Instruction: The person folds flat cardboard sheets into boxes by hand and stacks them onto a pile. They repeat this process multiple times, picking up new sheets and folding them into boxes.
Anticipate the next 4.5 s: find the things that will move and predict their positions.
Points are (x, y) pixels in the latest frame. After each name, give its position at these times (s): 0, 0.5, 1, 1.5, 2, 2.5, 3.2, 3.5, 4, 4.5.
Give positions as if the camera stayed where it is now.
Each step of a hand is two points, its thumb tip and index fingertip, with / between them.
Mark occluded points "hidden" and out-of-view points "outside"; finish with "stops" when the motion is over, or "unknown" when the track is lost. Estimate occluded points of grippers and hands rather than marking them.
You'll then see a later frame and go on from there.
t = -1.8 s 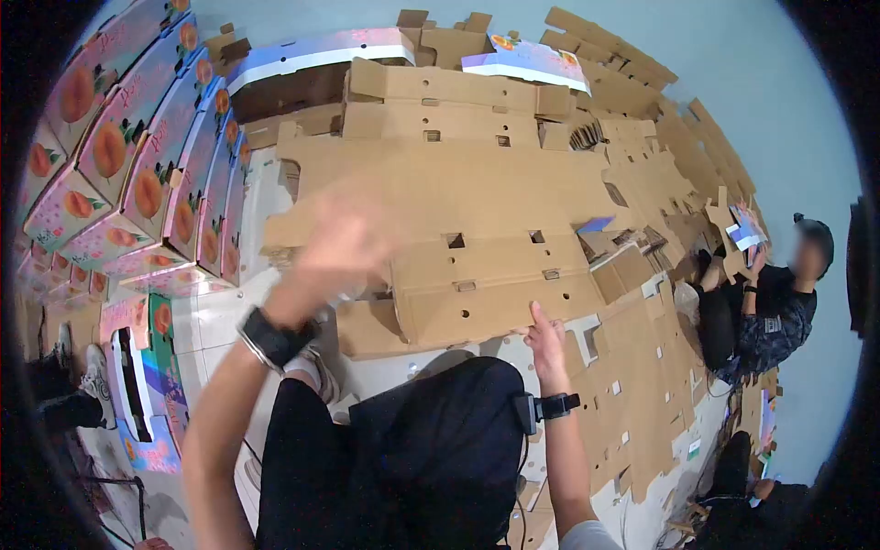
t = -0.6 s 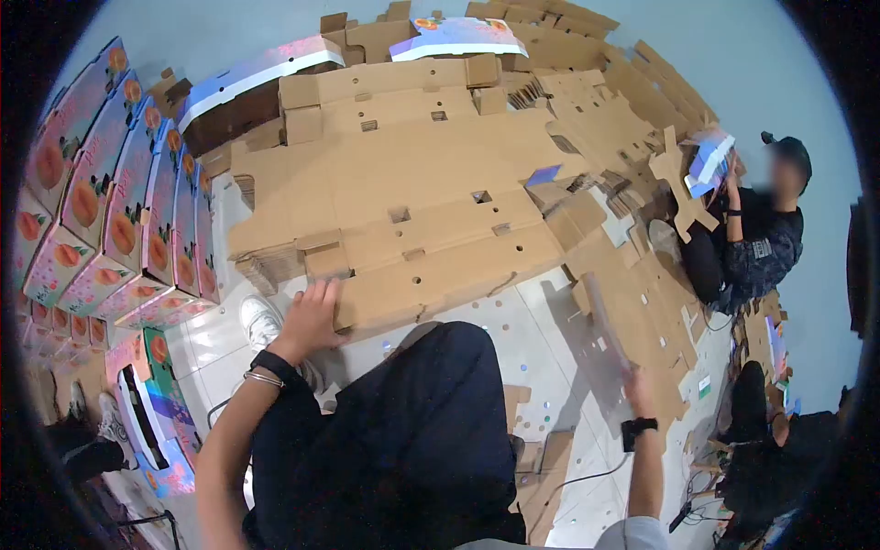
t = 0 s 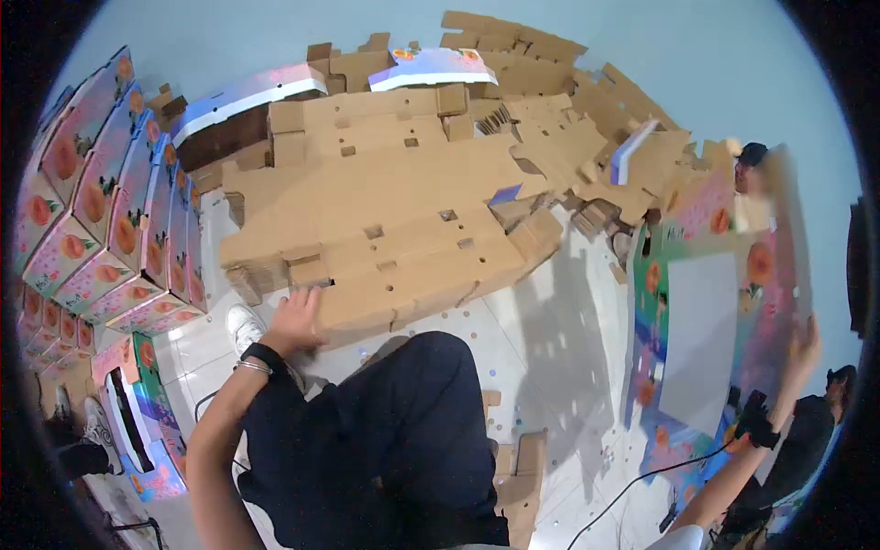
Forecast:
flat die-cut cardboard sheet: (704, 330) (451, 148) (380, 196) (380, 193) (386, 179) (386, 180) (371, 187) (374, 200) (382, 200) (393, 174)
left hand: (324, 340)/(315, 288) (326, 340)/(314, 290) (330, 341)/(326, 308) (333, 342)/(323, 296) (327, 341)/(316, 292) (308, 331)/(301, 285) (263, 295)/(277, 264) (275, 326)/(282, 301) (279, 335)/(299, 302) (270, 336)/(283, 306)
right hand: (796, 324)/(811, 314) (603, 218)/(581, 180) (418, 295)/(394, 278) (436, 256)/(411, 242) (457, 263)/(434, 243) (438, 289)/(417, 272) (444, 296)/(421, 278) (415, 316)/(391, 300) (521, 302)/(514, 296) (500, 243)/(516, 229)

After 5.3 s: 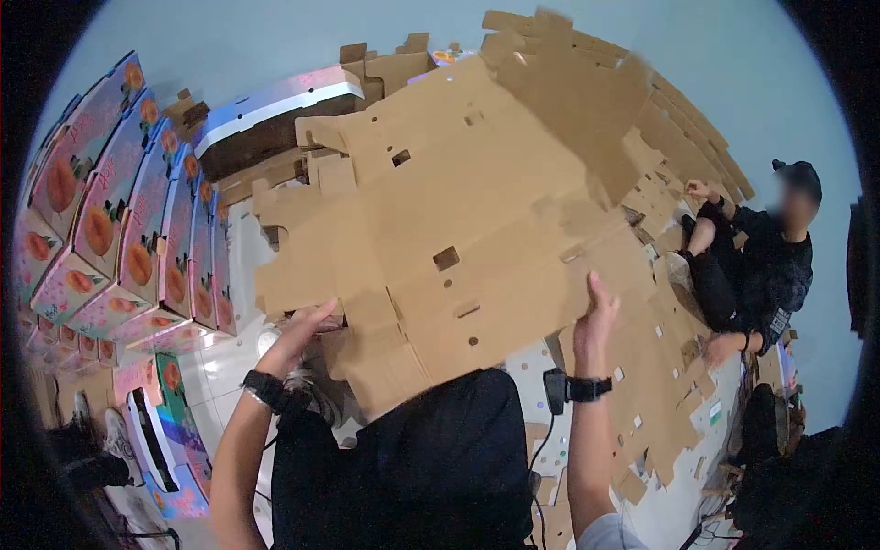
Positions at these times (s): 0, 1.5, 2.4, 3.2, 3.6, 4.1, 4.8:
flat die-cut cardboard sheet: (646, 371) (721, 375) (420, 231) (421, 227) (445, 218) (415, 200) (411, 207)
left hand: (328, 306)/(336, 305) (342, 318)/(328, 301) (284, 303)/(300, 304) (321, 305)/(330, 304) (323, 308)/(328, 306) (323, 301)/(326, 288) (266, 265)/(254, 273)
right hand: (590, 279)/(599, 271) (724, 410)/(729, 401) (436, 345)/(410, 323) (585, 302)/(565, 296) (586, 267)/(577, 264) (591, 258)/(596, 248) (574, 287)/(569, 279)

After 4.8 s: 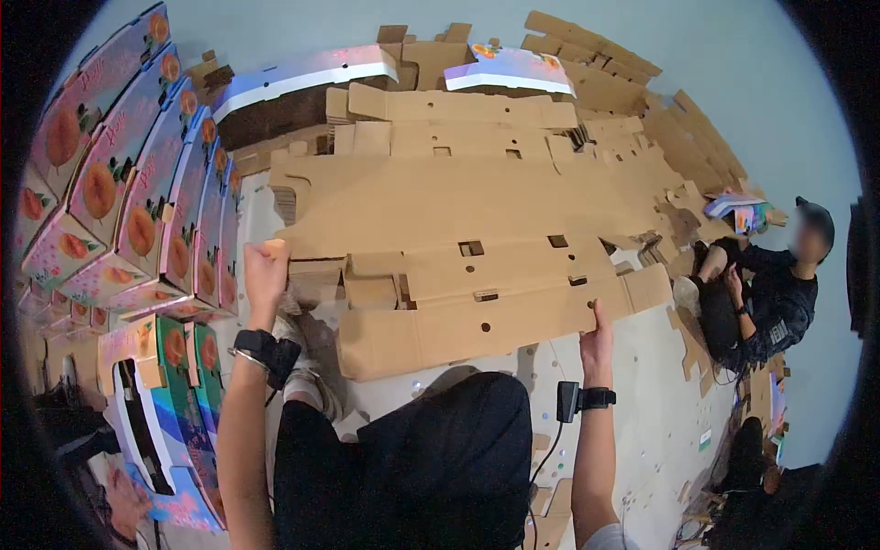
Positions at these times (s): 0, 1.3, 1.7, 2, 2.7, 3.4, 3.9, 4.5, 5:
flat die-cut cardboard sheet: (461, 203) (452, 202) (443, 203) (445, 207) (417, 231) (435, 236) (462, 260) (442, 246) (436, 248)
stack of flat cardboard sheets: (447, 220) (443, 219) (443, 218) (446, 218) (439, 230) (453, 238) (492, 261) (487, 256) (486, 256)
left hand: (282, 245)/(267, 252) (335, 323)/(351, 341) (337, 313)/(357, 323) (311, 325)/(333, 330) (447, 368)/(460, 307) (421, 352)/(457, 332) (415, 343)/(459, 344) (415, 347)/(457, 333) (412, 338)/(456, 322)
right hand: (599, 303)/(594, 294) (610, 304)/(595, 302) (613, 300)/(598, 301) (612, 312)/(593, 315) unknown

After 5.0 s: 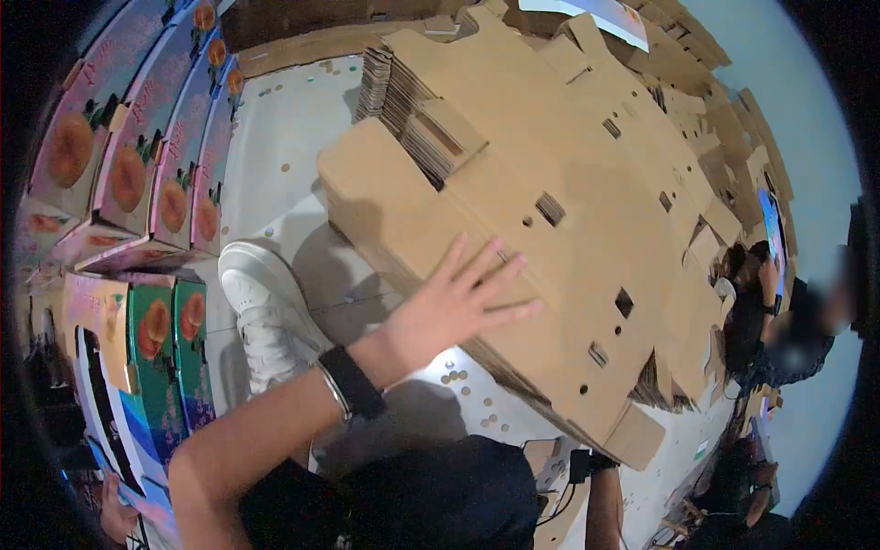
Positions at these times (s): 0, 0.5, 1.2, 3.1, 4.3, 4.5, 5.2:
flat die-cut cardboard sheet: (577, 192) (656, 256) (621, 216) (731, 450) hidden hidden hidden
stack of flat cardboard sheets: (567, 209) (562, 216) (567, 213) (646, 348) (648, 373) stops
colorful peach box with blue and orange flaps: (121, 392) (121, 392) (121, 392) (121, 392) (127, 474) (117, 509) hidden
left hand: (471, 316)/(545, 303) (500, 354)/(562, 328) (528, 367)/(588, 362) (602, 461)/(630, 444) (192, 532)/(139, 506) outside unknown

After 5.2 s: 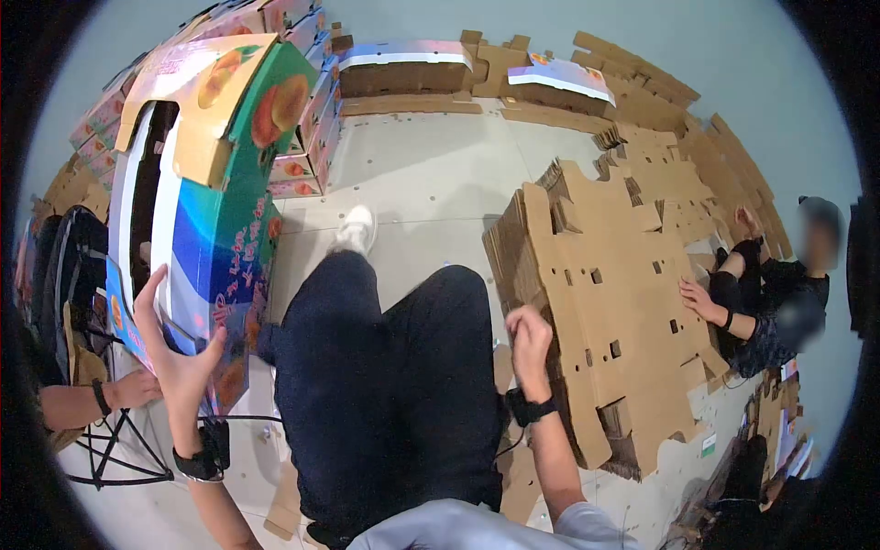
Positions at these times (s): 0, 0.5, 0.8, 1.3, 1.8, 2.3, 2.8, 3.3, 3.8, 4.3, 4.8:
stack of flat cardboard sheets: (605, 309) (605, 309) (604, 293) (599, 291) (609, 313) (629, 351) (616, 321) stops
colorful peach box with blue and orange flaps: (193, 220) (234, 202) (261, 196) (262, 200) (268, 202) (273, 213) (361, 201) (402, 211) (398, 222) stops
left hand: (216, 329)/(162, 272) (240, 283)/(216, 231) (263, 281)/(243, 234) (261, 285)/(239, 239) (263, 290)/(243, 245) (256, 308)/(246, 261) (326, 271)/(337, 225) (378, 259)/(390, 226) (361, 276)/(366, 225) (352, 283)/(358, 231) (352, 282)/(357, 235)
right hand: (520, 322)/(510, 320) (491, 217)/(491, 196) (496, 232)/(508, 219) (484, 245)/(503, 237) (494, 273)/(515, 267) (522, 319)/(542, 312) (498, 260)/(501, 264) (437, 257)/(440, 240) (382, 262)/(375, 234) (358, 274)/(360, 244) (352, 271)/(361, 245)

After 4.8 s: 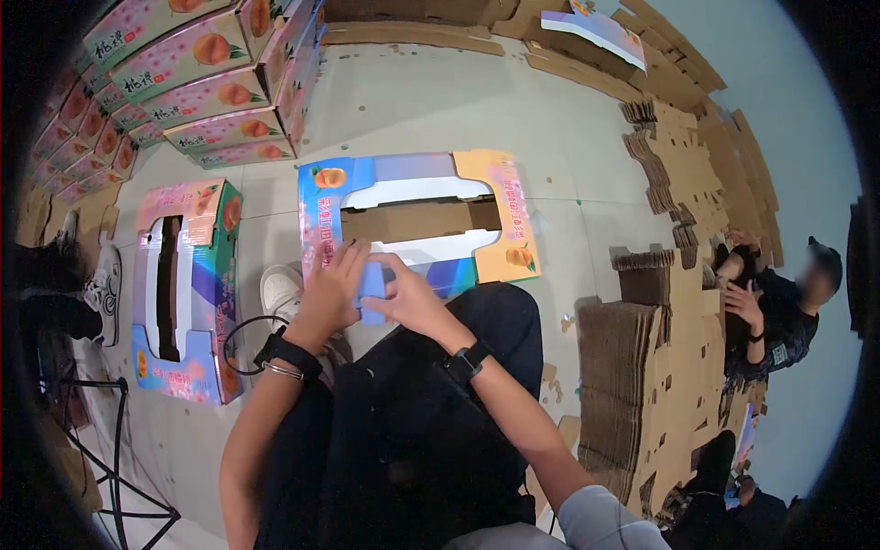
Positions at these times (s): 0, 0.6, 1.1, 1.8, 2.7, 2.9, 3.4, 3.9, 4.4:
colorful peach box with blue and orange flaps: (419, 224) (421, 214) (424, 204) (424, 214) (406, 213) (404, 214) (415, 215) (428, 214) (467, 197)
left hand: (362, 307)/(368, 245) (355, 285)/(362, 231) (357, 284)/(364, 226) (367, 291)/(374, 237) (367, 285)/(372, 238) (368, 282)/(374, 239) (365, 289)/(376, 239) (302, 261)/(287, 233) (332, 201)/(328, 197)
right hand: (369, 306)/(375, 262) (493, 258)/(472, 236) (491, 249)/(486, 247) (489, 174)/(480, 151) (397, 161)/(403, 150) (395, 152)/(405, 150) (469, 201)/(468, 181) (579, 262)/(582, 248) (546, 268)/(552, 248)

